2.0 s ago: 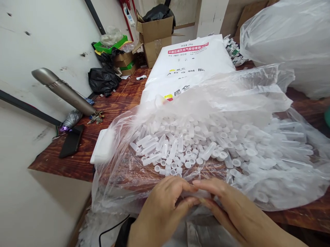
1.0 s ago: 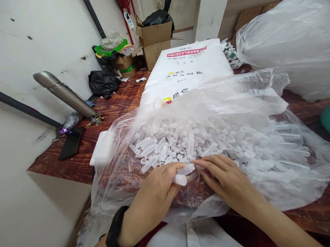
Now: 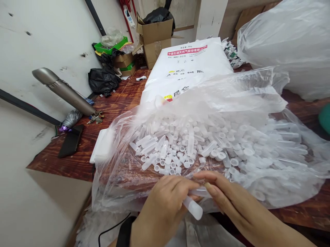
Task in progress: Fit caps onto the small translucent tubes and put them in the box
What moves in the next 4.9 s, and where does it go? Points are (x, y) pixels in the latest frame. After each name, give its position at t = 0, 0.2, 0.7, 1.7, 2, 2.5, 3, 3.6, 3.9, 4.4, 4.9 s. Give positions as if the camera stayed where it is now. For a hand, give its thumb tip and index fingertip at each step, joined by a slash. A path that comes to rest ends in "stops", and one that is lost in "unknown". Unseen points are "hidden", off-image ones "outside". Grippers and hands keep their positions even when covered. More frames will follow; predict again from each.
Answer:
translucent plastic tube: (192, 207) (195, 207) (193, 149) (184, 202) (188, 208) (190, 210) (163, 141) (146, 171) (152, 187) (160, 197) (151, 176)
translucent plastic tube: (199, 191) (199, 194) (195, 193) (188, 191) (192, 197) (192, 197) (174, 183) (153, 167) (159, 181) (170, 196) hidden
translucent plastic tube: (191, 143) (191, 143) (192, 154) (196, 184) (204, 189) (198, 190) hidden hidden hidden (164, 186) hidden
translucent plastic tube: hidden hidden hidden hidden hidden hidden hidden (172, 167) (179, 180) (191, 191) (179, 193)
small white plastic cap: hidden hidden hidden hidden hidden hidden hidden (192, 168) (195, 181) (206, 193) (189, 200)
left hand: (196, 196)/(198, 189) (192, 196)/(195, 197) (180, 141)/(193, 142) (195, 191)/(197, 177) (200, 195)/(200, 183) (186, 190)/(192, 192) (160, 141)/(158, 144) (173, 164)/(168, 163) (181, 179)/(175, 176) (192, 191)/(185, 186) unknown
right hand: (208, 188)/(195, 176) (208, 195)/(194, 187) (204, 168)/(194, 161) (213, 189)/(200, 184) (210, 195)/(198, 174) (208, 198)/(192, 189) (190, 168)/(182, 164) (193, 170)/(188, 163) (198, 184)/(195, 182) (207, 191)/(193, 173) (192, 193)/(177, 178)

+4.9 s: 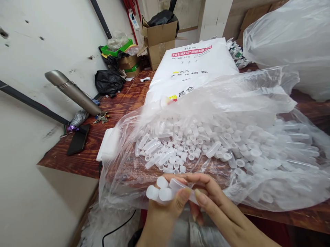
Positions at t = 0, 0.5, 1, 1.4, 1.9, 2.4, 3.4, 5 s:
translucent plastic tube: (156, 174) (150, 162) (156, 170) (172, 195) (171, 196) (182, 219) (182, 236) hidden
translucent plastic tube: hidden hidden hidden (187, 180) (191, 181) (192, 190) (198, 203) hidden
small white plastic cap: hidden (183, 169) (197, 164) (195, 179) (200, 180) (201, 190) hidden hidden
right hand: (198, 191)/(183, 177) (189, 172)/(179, 169) (198, 169)/(190, 159) (200, 186)/(187, 171) (203, 186)/(192, 171) (203, 192)/(191, 176) (209, 211)/(192, 193) (186, 173)/(178, 170)

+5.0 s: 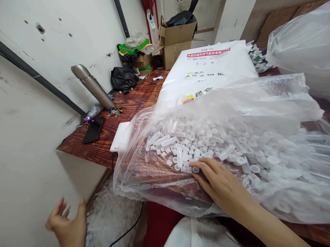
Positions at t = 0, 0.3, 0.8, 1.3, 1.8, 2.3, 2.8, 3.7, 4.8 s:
translucent plastic tube: hidden hidden (199, 172) (203, 181) (208, 189) (204, 189) (173, 142) (175, 172) (188, 197)
translucent plastic tube: hidden hidden hidden hidden hidden hidden hidden (191, 172) (206, 191)
small white plastic cap: (195, 169) (202, 169) (211, 173) (215, 182) (216, 189) (211, 189) hidden hidden hidden
small white plastic cap: hidden hidden hidden hidden hidden hidden (203, 165) (202, 176) (221, 195)
left hand: (90, 186)/(83, 183) (166, 165)/(181, 161) (198, 173)/(200, 167) (202, 185)/(202, 177) (206, 191)/(205, 184) (206, 194)/(203, 190) (173, 145)/(173, 142) (192, 167)/(189, 169) (202, 188)/(198, 189)
right hand: (198, 171)/(190, 167) (204, 171)/(194, 165) (213, 178)/(200, 165) (213, 187)/(201, 170) (217, 189)/(207, 171) (213, 196)/(201, 177) (206, 167)/(198, 162) (214, 174)/(203, 167) (221, 190)/(208, 174)

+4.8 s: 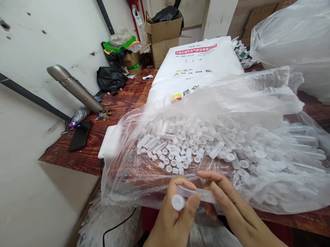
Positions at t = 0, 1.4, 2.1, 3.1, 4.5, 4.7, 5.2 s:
translucent plastic tube: (178, 202) (177, 187) (188, 209) (170, 141) (169, 191) (169, 192) (163, 185)
translucent plastic tube: (196, 194) (178, 178) (189, 198) hidden hidden hidden hidden
translucent plastic tube: hidden (192, 179) (203, 197) hidden hidden hidden hidden
translucent plastic tube: hidden hidden hidden hidden (196, 186) (195, 186) (187, 181)
small white plastic cap: hidden hidden hidden (198, 156) (213, 194) (210, 194) (198, 188)
left hand: (191, 192)/(189, 191) (188, 183)/(190, 175) (201, 200)/(196, 191) (165, 142)/(168, 139) (198, 182)/(187, 178) (196, 183)/(188, 180) (185, 175)/(180, 174)
right hand: (210, 191)/(197, 176) (203, 183)/(192, 172) (211, 195)/(198, 178) (201, 158)/(193, 153) (214, 186)/(199, 172) (213, 189)/(200, 172) (201, 184)/(192, 168)

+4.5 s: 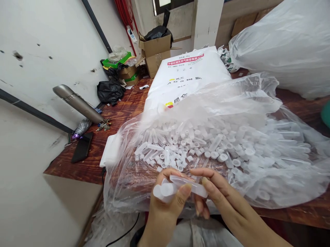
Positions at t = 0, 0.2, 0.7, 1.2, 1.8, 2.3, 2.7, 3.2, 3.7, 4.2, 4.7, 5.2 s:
translucent plastic tube: (164, 191) (164, 192) (159, 187) (156, 149) (160, 176) (165, 189) (159, 185) (69, 229) hidden hidden hidden hidden
translucent plastic tube: (188, 185) (187, 186) (181, 182) hidden hidden hidden hidden hidden hidden hidden hidden hidden
translucent plastic tube: hidden hidden hidden hidden (177, 168) (186, 184) (181, 180) (80, 211) hidden hidden hidden hidden
translucent plastic tube: hidden hidden hidden hidden hidden hidden hidden hidden hidden (170, 158) (175, 179) (185, 186)
small white plastic cap: (203, 191) (201, 191) (190, 187) hidden hidden hidden hidden hidden hidden hidden hidden hidden
small white plastic cap: hidden hidden hidden hidden (188, 169) (198, 189) (193, 183) hidden hidden hidden hidden hidden
left hand: (188, 180)/(180, 179) (187, 182)/(182, 181) (178, 176)/(175, 176) (156, 151)/(156, 148) (172, 164)/(175, 169) (188, 182)/(186, 181) (179, 178)/(180, 178) (80, 200)/(86, 204) (83, 203)/(64, 202) (169, 161)/(171, 157) (179, 184)/(181, 176) (181, 188)/(184, 182)
right hand: (205, 184)/(191, 173) (204, 187)/(192, 172) (194, 184)/(185, 169) (193, 164)/(183, 159) (190, 172)/(188, 166) (198, 180)/(183, 171) (195, 191)/(190, 168) (195, 176)/(187, 163) (183, 170)/(176, 168) (187, 176)/(180, 166) (198, 183)/(183, 177) (196, 188)/(184, 182)

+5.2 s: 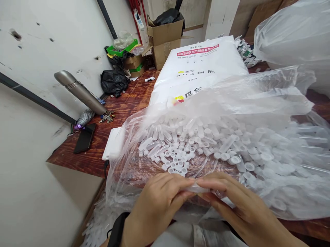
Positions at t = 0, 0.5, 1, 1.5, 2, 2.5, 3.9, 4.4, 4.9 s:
translucent plastic tube: (195, 189) (199, 192) (189, 189) (185, 183) (164, 149) (156, 140) (169, 189) (127, 146) (148, 142)
translucent plastic tube: hidden hidden hidden hidden hidden hidden (188, 185) (133, 144) hidden
small white plastic cap: (201, 186) (207, 192) (200, 189) hidden hidden hidden hidden hidden hidden
small white plastic cap: hidden hidden hidden hidden hidden (206, 166) (202, 188) hidden hidden
left hand: (191, 191)/(193, 184) (196, 195)/(197, 189) (194, 195)/(191, 188) (180, 180)/(183, 181) (161, 151)/(162, 152) (163, 141)/(161, 146) (183, 181)/(183, 182) (140, 142)/(140, 141) (149, 143)/(149, 143)
right hand: (206, 192)/(195, 185) (208, 191)/(196, 175) (203, 198)/(191, 177) (192, 181)/(182, 170) (196, 168)/(185, 166) (205, 170)/(200, 161) (202, 197)/(192, 182) (193, 170)/(180, 165) (194, 173)/(185, 169)

